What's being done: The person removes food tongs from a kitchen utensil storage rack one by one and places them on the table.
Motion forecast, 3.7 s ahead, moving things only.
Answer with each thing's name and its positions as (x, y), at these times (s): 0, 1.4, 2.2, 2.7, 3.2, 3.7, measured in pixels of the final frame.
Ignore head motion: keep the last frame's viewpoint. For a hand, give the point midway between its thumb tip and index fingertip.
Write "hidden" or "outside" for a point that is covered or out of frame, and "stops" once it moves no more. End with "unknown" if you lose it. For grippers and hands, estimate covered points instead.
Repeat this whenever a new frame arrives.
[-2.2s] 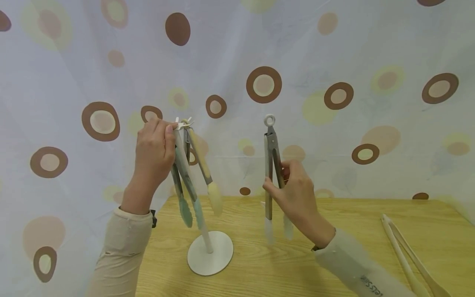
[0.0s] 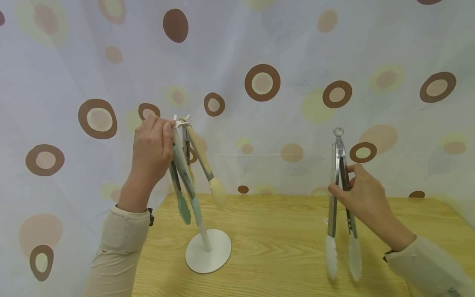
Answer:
steel tongs with white tips: (341, 202) (366, 223) (367, 231) (367, 232) (365, 233) (363, 235)
right hand: (339, 176) (356, 197) (354, 208) (354, 208) (353, 209) (349, 214)

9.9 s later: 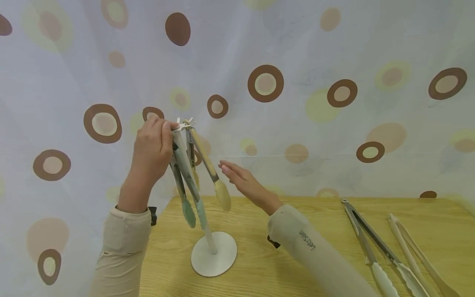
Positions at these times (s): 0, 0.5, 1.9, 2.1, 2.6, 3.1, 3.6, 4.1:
right hand: (227, 164) (218, 155) (205, 158) (204, 157) (203, 158) (207, 168) (205, 164) (208, 160)

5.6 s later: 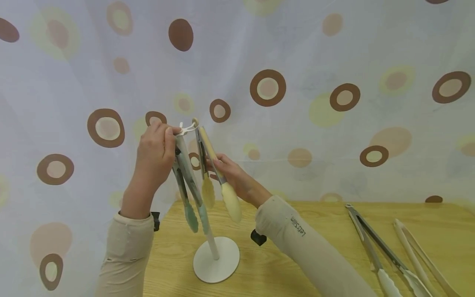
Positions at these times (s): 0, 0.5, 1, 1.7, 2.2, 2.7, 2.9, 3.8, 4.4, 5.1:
yellow-tipped tongs: (212, 170) (217, 169) (229, 168) (242, 174) (249, 180) (263, 180) (268, 181) (287, 187) (303, 199) (322, 220)
right hand: (217, 159) (223, 159) (235, 158) (246, 162) (253, 170) (267, 174) (272, 174) (289, 182) (302, 191) (317, 210)

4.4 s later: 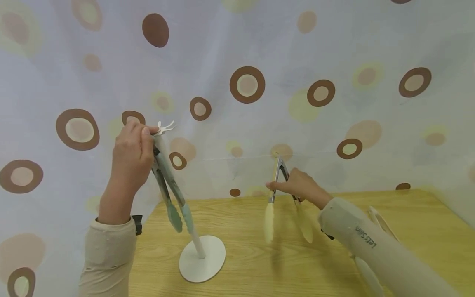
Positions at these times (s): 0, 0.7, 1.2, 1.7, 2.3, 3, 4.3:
yellow-tipped tongs: (284, 194) (304, 212) (308, 224) (311, 230) (312, 235) (311, 237) (300, 242)
right hand: (283, 186) (298, 203) (300, 205) (300, 215) (301, 220) (302, 219) (298, 229)

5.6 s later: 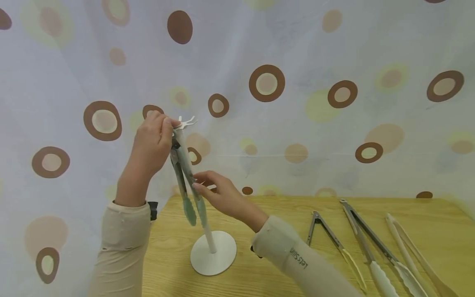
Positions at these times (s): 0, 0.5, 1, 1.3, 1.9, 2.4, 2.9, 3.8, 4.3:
mint green tongs: (184, 179) (185, 186) (185, 187) (187, 187) (186, 186) (186, 185) (208, 174) (239, 176) (244, 180)
right hand: (202, 180) (198, 186) (198, 187) (194, 186) (192, 185) (193, 183) (213, 175) (242, 173) (248, 176)

